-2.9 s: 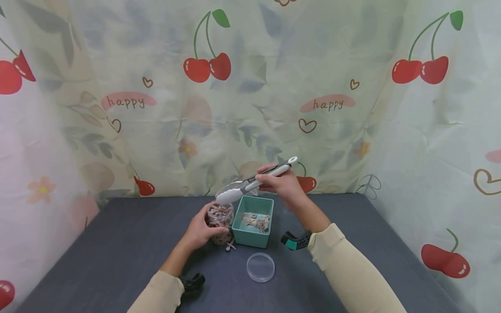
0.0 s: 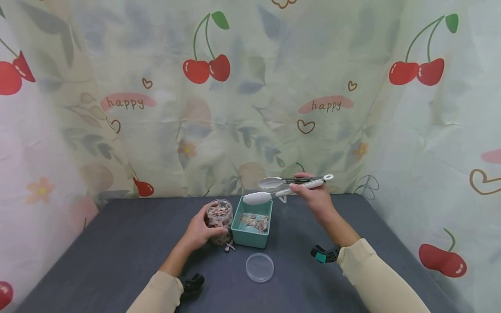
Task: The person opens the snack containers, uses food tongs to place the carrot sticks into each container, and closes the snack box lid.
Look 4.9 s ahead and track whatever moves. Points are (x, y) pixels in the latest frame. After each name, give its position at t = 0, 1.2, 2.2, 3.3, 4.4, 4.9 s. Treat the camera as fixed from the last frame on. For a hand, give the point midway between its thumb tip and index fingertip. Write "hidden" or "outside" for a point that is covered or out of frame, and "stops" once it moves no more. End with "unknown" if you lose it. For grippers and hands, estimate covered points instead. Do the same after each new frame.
white and metal food tongs: (287, 188) (320, 200) (319, 208) (327, 214) (323, 215) (321, 216)
right hand: (291, 180) (322, 195) (321, 203) (346, 211) (337, 222) (335, 227)

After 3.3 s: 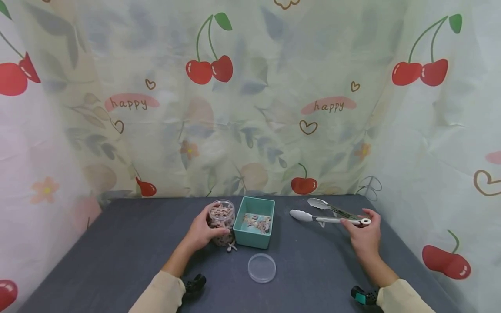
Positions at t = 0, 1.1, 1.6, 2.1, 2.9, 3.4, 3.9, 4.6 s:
right hand: (349, 212) (339, 223) (337, 228) (338, 226) (313, 226) (293, 237) (276, 248) (264, 259)

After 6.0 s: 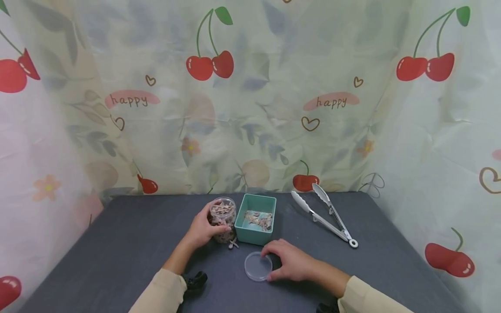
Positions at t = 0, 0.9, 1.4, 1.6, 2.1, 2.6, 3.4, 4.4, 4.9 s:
clear round plastic lid: (258, 266) (256, 266) (258, 253) (257, 243) (248, 214) (234, 205) (223, 206) stops
right hand: (263, 264) (255, 266) (256, 254) (255, 244) (246, 217) (233, 207) (220, 208) stops

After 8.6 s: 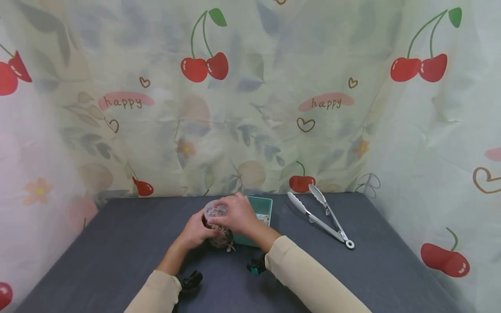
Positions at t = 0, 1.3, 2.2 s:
right hand: (212, 210) (214, 208) (230, 205)

